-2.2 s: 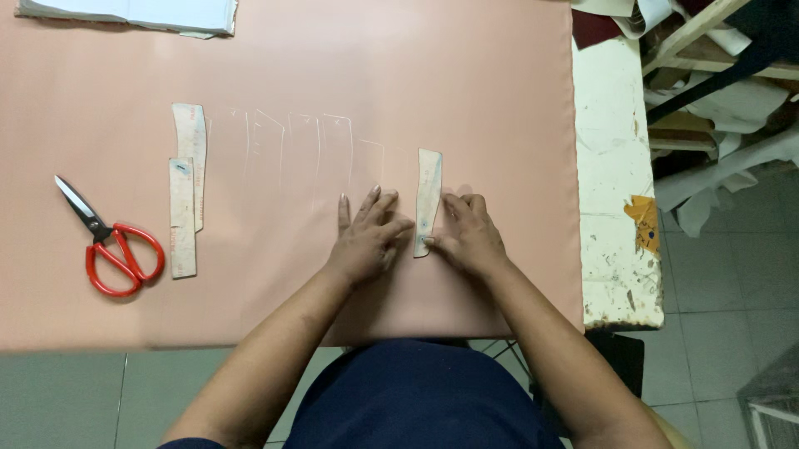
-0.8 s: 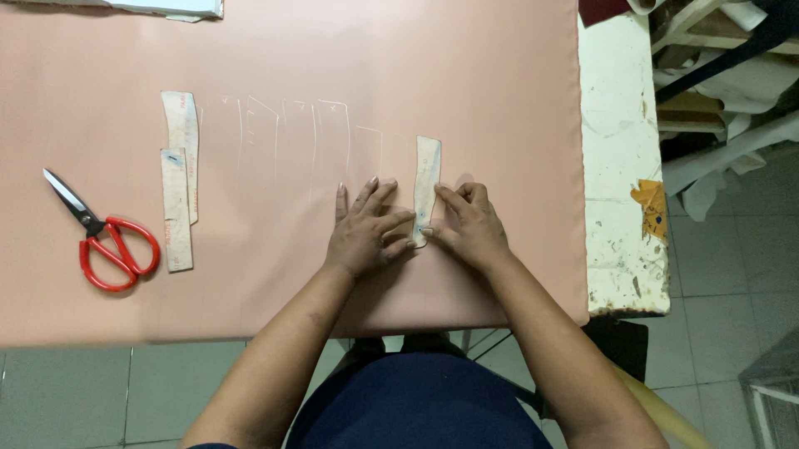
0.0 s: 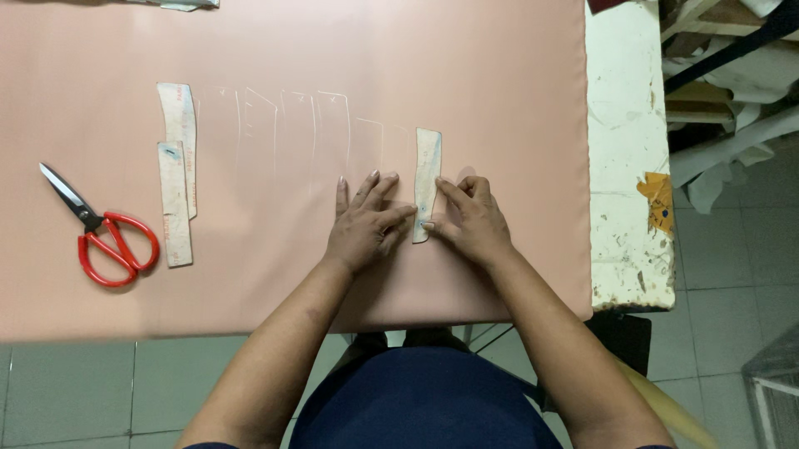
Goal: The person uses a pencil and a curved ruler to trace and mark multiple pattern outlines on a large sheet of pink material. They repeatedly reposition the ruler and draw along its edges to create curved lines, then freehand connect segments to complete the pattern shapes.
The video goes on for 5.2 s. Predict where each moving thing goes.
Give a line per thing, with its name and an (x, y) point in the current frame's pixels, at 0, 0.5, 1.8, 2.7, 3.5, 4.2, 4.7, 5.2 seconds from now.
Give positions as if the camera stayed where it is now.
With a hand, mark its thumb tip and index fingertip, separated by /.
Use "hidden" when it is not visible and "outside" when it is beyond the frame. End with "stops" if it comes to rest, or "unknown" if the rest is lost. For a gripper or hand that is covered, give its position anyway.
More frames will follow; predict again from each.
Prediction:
curved cardboard pattern template: (427, 185) (426, 184) (431, 172) (430, 187) (430, 180) (428, 187) (429, 182) (397, 160)
thin gold marking pencil: hidden (445, 190) (440, 120) (441, 236) (428, 199) (437, 218) (438, 221) (493, 219)
left hand: (410, 226)/(415, 211) (413, 232)/(422, 207) (417, 215)/(425, 199) (414, 224)/(425, 191) (415, 197)/(419, 192) (411, 197)/(422, 192) (430, 207)/(420, 191) (388, 186)/(374, 168)
right hand: (426, 229)/(441, 181) (434, 208)/(442, 182) (435, 120)/(437, 120) (435, 240)/(436, 236) (424, 202)/(426, 196) (438, 217)/(438, 215) (438, 226)/(437, 225) (498, 221)/(484, 217)

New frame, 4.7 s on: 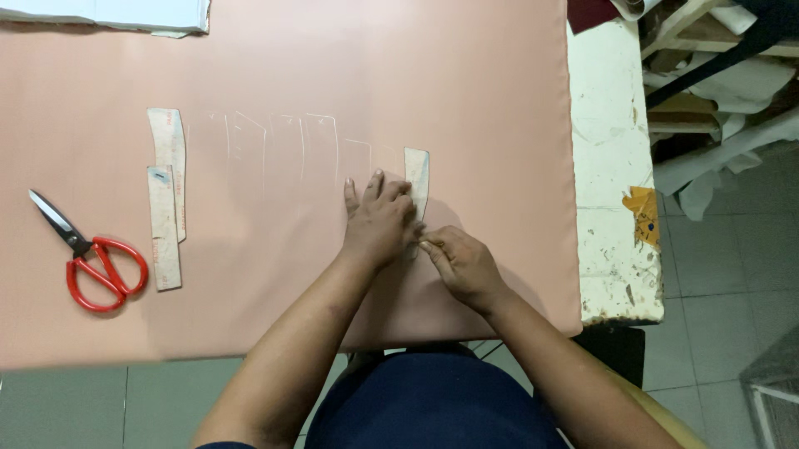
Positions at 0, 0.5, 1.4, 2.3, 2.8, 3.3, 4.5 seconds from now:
curved cardboard pattern template: (418, 200) (386, 178) (442, 207) (441, 208) (442, 208) (442, 208) (440, 196)
thin gold marking pencil: (426, 239) (482, 235) (470, 228) (466, 235) (468, 235) (466, 237) (439, 201)
left hand: (419, 225)/(409, 209) (378, 204)/(364, 187) (412, 238)/(429, 224) (424, 255)/(426, 227) (418, 247)/(427, 227) (426, 257)/(426, 225) (453, 261)/(447, 240)
right hand: (426, 245)/(426, 243) (487, 237)/(474, 233) (450, 236)/(458, 234) (453, 242)/(453, 222) (453, 243)/(454, 224) (453, 243)/(454, 223) (437, 207)/(436, 208)

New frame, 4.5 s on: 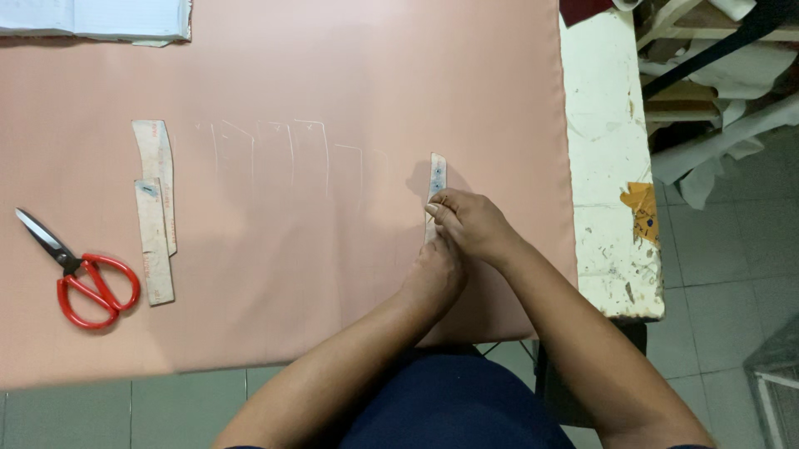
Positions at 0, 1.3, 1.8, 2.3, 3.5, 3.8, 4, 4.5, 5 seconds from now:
thin gold marking pencil: (433, 203) (444, 144) (456, 214) (456, 264) (460, 185) (458, 171) (449, 169) (451, 185) (457, 211)
left hand: (451, 262)/(444, 241) (446, 237)/(444, 228) (432, 236)/(435, 228) (425, 246)/(433, 208) (433, 236)/(428, 214) (431, 236)/(428, 213) (430, 238)/(430, 214) (427, 236)/(426, 214) (428, 234)/(426, 193)
right hand: (431, 209)/(431, 210) (439, 148)/(438, 145) (456, 216)/(457, 214) (458, 268)/(454, 264) (457, 188)/(457, 182) (455, 173)/(451, 168) (449, 173)/(448, 169) (446, 183)/(445, 180) (448, 209)/(448, 207)

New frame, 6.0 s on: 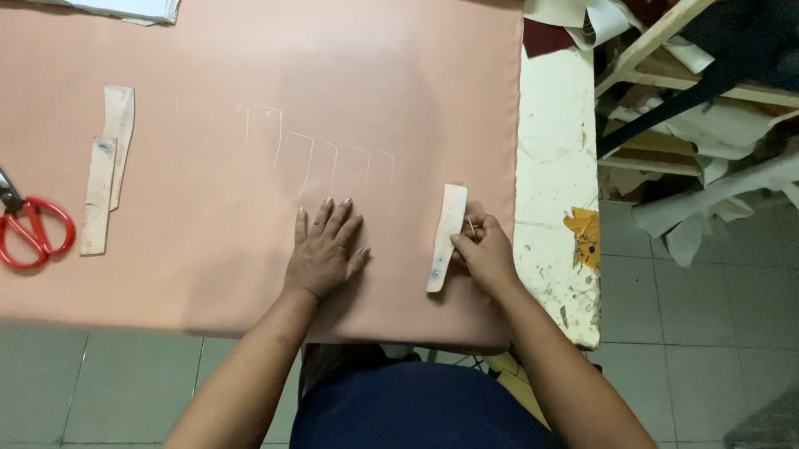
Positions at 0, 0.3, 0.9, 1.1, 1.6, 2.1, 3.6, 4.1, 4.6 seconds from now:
curved cardboard pattern template: (447, 237) (419, 208) (411, 210) stops
thin gold marking pencil: (472, 227) (440, 198) (428, 225) stops
left hand: (369, 251)/(357, 212) (367, 252)/(356, 214) (366, 253)/(367, 225) (376, 247)/(375, 223) (387, 245)/(397, 219) (381, 242)/(394, 221) (391, 259)/(394, 229) stops
right hand: (453, 235)/(464, 221) (425, 204)/(435, 191) (411, 250)/(423, 212) (409, 251)/(421, 212) (414, 245)/(419, 210) (408, 254)/(418, 218) stops

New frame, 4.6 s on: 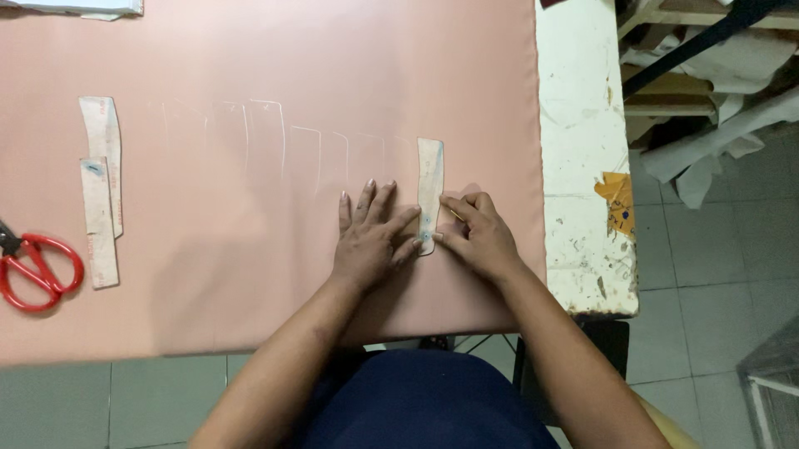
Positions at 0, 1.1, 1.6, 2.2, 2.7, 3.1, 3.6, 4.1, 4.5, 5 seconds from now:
curved cardboard pattern template: (429, 196) (433, 173) (433, 186) (433, 187) (433, 196) stops
thin gold marking pencil: (452, 210) (423, 192) (427, 129) (455, 130) (449, 225) (444, 248) (433, 251) (434, 231) (444, 217) (443, 216)
left hand: (418, 245)/(417, 211) (431, 250)/(430, 218) (437, 234)/(434, 222) (425, 223)/(432, 204) (418, 238)/(430, 206) (421, 240)/(427, 208) (418, 235)/(428, 208) (420, 212)/(424, 208) (420, 211)/(429, 195) (419, 210)/(426, 201)
right hand: (438, 238)/(444, 200) (419, 195)/(421, 195) (420, 129)/(421, 128) (448, 131)/(451, 131) (445, 230)/(447, 227) (439, 251)/(440, 248) (430, 257)/(428, 253) (428, 237)/(430, 234) (443, 215)/(444, 212) (438, 218)/(440, 214)

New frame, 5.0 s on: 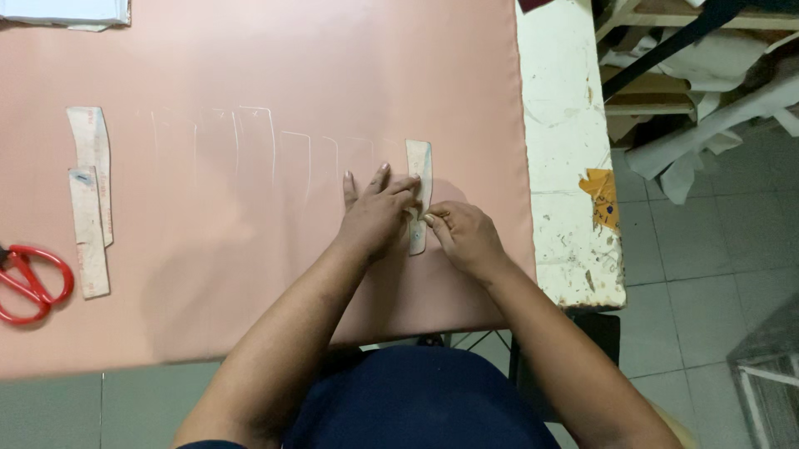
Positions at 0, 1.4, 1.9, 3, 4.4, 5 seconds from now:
curved cardboard pattern template: (421, 196) (446, 233) (460, 195) (445, 196) stops
thin gold marking pencil: (433, 216) hidden (484, 217) (469, 220) (470, 225) (456, 174)
left hand: (410, 211)/(417, 202) (408, 212)/(411, 217) (409, 256)/(408, 234) (416, 236)/(430, 222) (432, 250)/(436, 208) (444, 249)/(436, 209)
right hand: (428, 218)/(431, 214) (489, 231)/(470, 242) (462, 224)/(473, 215) (456, 236)/(458, 205) (455, 240)/(458, 208) (453, 177)/(454, 176)

